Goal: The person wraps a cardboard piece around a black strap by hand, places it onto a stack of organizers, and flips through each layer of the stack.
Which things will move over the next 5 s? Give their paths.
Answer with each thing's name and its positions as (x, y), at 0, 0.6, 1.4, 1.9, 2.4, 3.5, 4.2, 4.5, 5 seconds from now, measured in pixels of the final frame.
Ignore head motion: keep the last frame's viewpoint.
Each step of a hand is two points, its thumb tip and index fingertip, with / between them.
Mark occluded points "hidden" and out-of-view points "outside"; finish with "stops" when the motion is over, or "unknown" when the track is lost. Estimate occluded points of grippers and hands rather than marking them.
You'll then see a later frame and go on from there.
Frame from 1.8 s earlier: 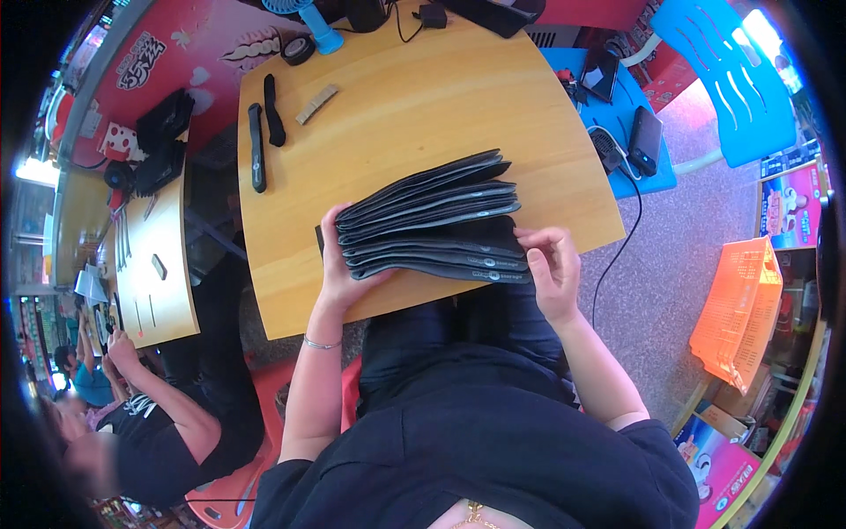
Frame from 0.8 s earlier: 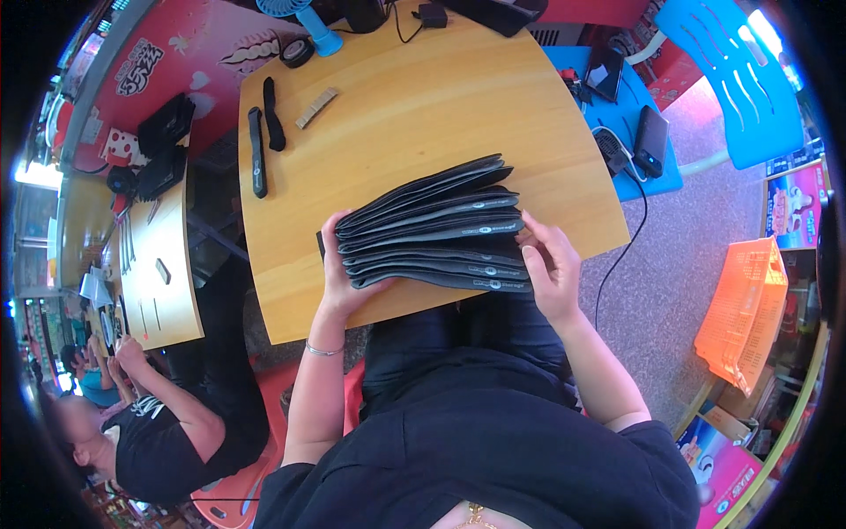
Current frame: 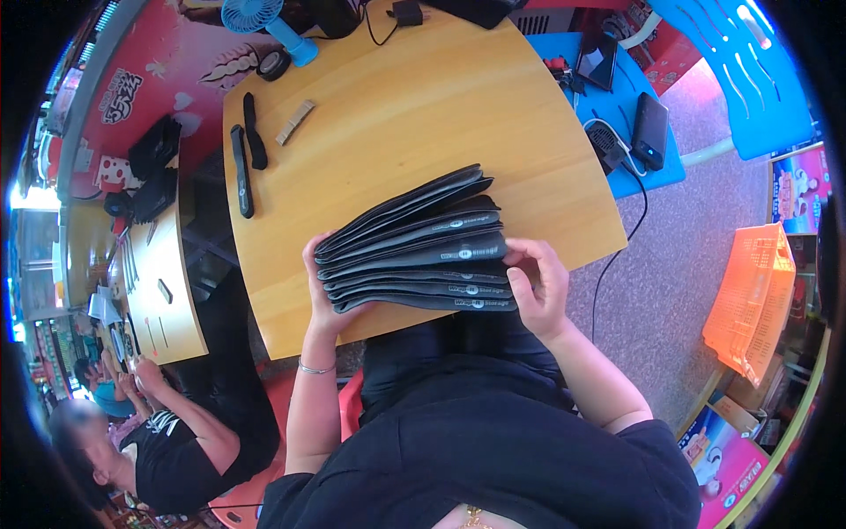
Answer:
left hand: (391, 294)/(330, 231) (388, 295)/(329, 230) (391, 293)/(332, 229) (391, 292)/(331, 227) (391, 292)/(333, 228) (384, 275)/(329, 224) (384, 276)/(329, 225) unknown
right hand: (513, 266)/(513, 235) (508, 265)/(514, 242) (510, 268)/(516, 252) (506, 269)/(512, 253) (508, 265)/(513, 245) (512, 278)/(523, 257) (501, 304)/(522, 276) (503, 290)/(517, 245) (505, 290)/(513, 254)

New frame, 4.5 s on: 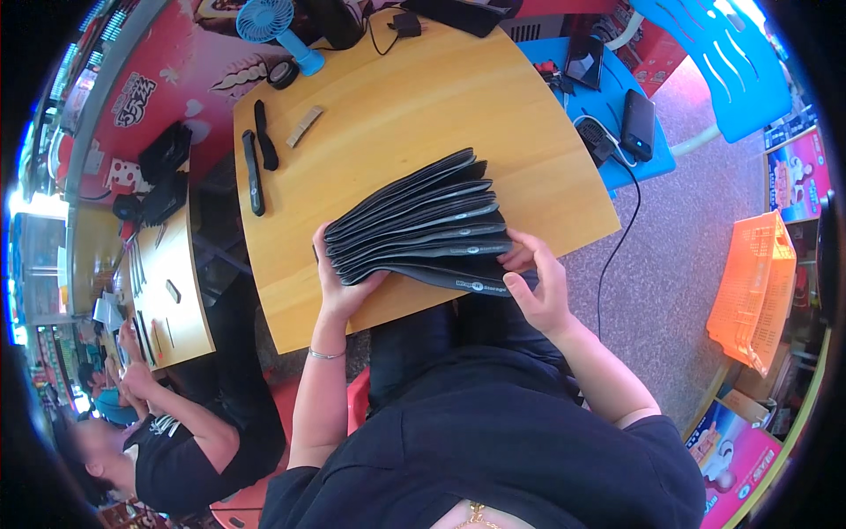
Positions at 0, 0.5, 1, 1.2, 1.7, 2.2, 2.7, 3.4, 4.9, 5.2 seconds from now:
right hand: (504, 272)/(516, 229) (506, 273)/(512, 239) (510, 269)/(511, 254) (510, 272)/(516, 260) (502, 270)/(515, 257) (501, 242)/(508, 193) (503, 243)/(506, 200) (503, 243)/(507, 224) (490, 234)/(502, 192) (488, 215)/(499, 155)

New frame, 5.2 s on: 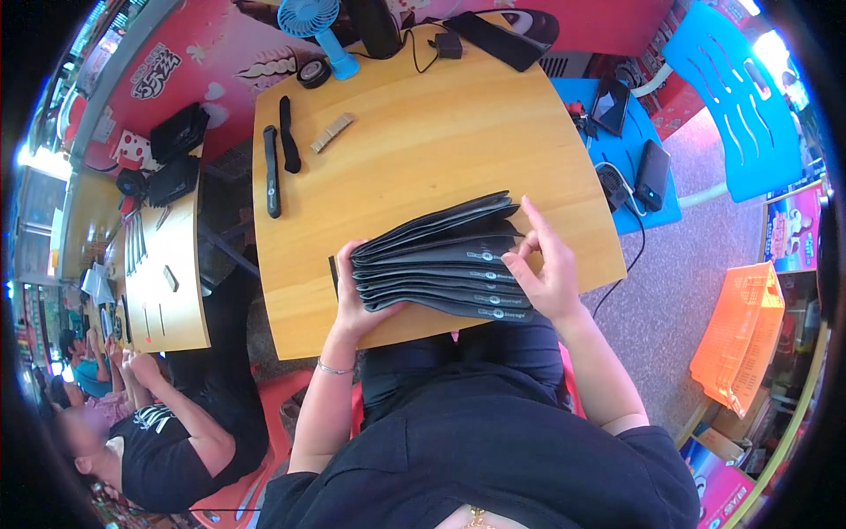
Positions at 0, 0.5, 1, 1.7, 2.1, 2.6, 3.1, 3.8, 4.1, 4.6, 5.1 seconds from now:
stack of black fabric organizers: (440, 263) (441, 264) (440, 264) (440, 262) (445, 263) (447, 257) (444, 263) (448, 253) (448, 243) (447, 247) (444, 250)
left hand: (412, 295)/(366, 238) (413, 296)/(367, 238) (414, 296)/(367, 239) (413, 294)/(366, 236) (418, 290)/(373, 237) (419, 287)/(374, 234) (418, 285)/(374, 233) (422, 278)/(377, 224) (419, 276)/(375, 223) (418, 283)/(373, 223) (419, 287)/(370, 220)
right hand: (510, 252)/(529, 197) (510, 255)/(525, 231) (512, 248)/(529, 244) (507, 252)/(530, 245) (511, 241)/(506, 184) (548, 125)/(559, 92) (495, 148)/(473, 127) (524, 313)/(532, 182) (511, 269)/(523, 171) (506, 276)/(517, 176) (515, 279)/(523, 187)

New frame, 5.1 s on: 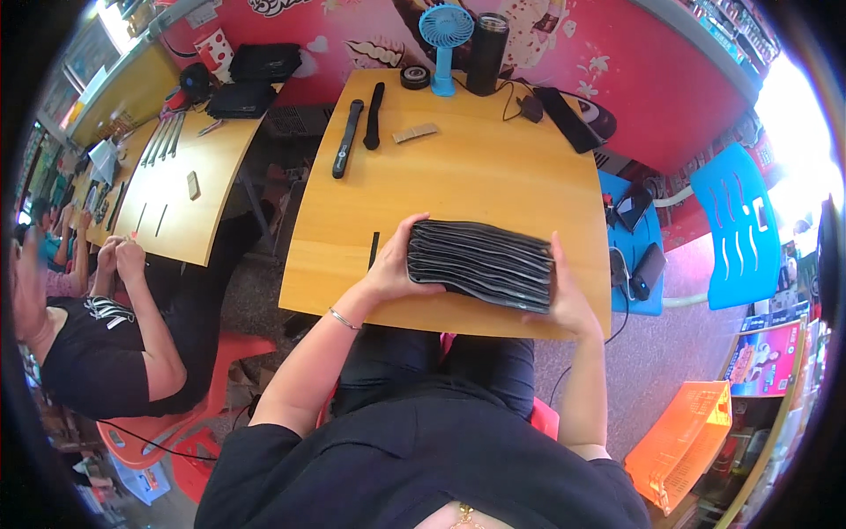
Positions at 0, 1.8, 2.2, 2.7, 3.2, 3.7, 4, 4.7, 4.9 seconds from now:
stack of black fabric organizers: (480, 262) (475, 260) (478, 265) (481, 268) (481, 255) (552, 186) (578, 177) (581, 186) (579, 185)
left hand: (446, 286)/(431, 213) (447, 288)/(432, 216) (447, 284)/(432, 216) (449, 279)/(434, 216) (448, 276)/(435, 213) (527, 163)/(509, 167) (565, 145)/(542, 163) (573, 177)/(549, 123) (563, 202)/(562, 140)
right hand: (528, 306)/(555, 237) (479, 313)/(490, 235) (596, 216)/(559, 194) (552, 346)/(567, 241) (523, 301)/(567, 228) (604, 176)/(601, 176) (629, 162)/(622, 177) (625, 169)/(631, 157) (619, 177)/(624, 162)

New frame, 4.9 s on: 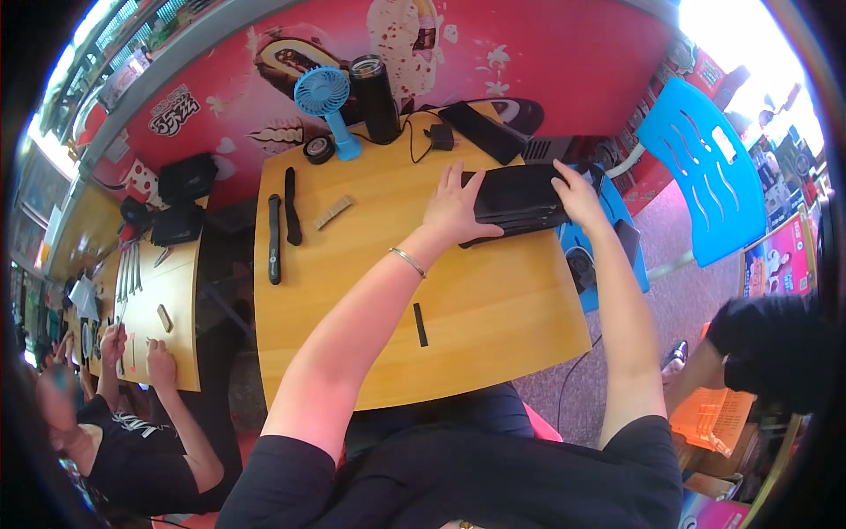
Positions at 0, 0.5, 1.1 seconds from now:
left hand: (501, 230)/(481, 164) (496, 228)/(482, 162) (381, 413)/(387, 416)
right hand: (556, 175)/(558, 155) (557, 163)/(559, 146) (515, 259)/(513, 260)

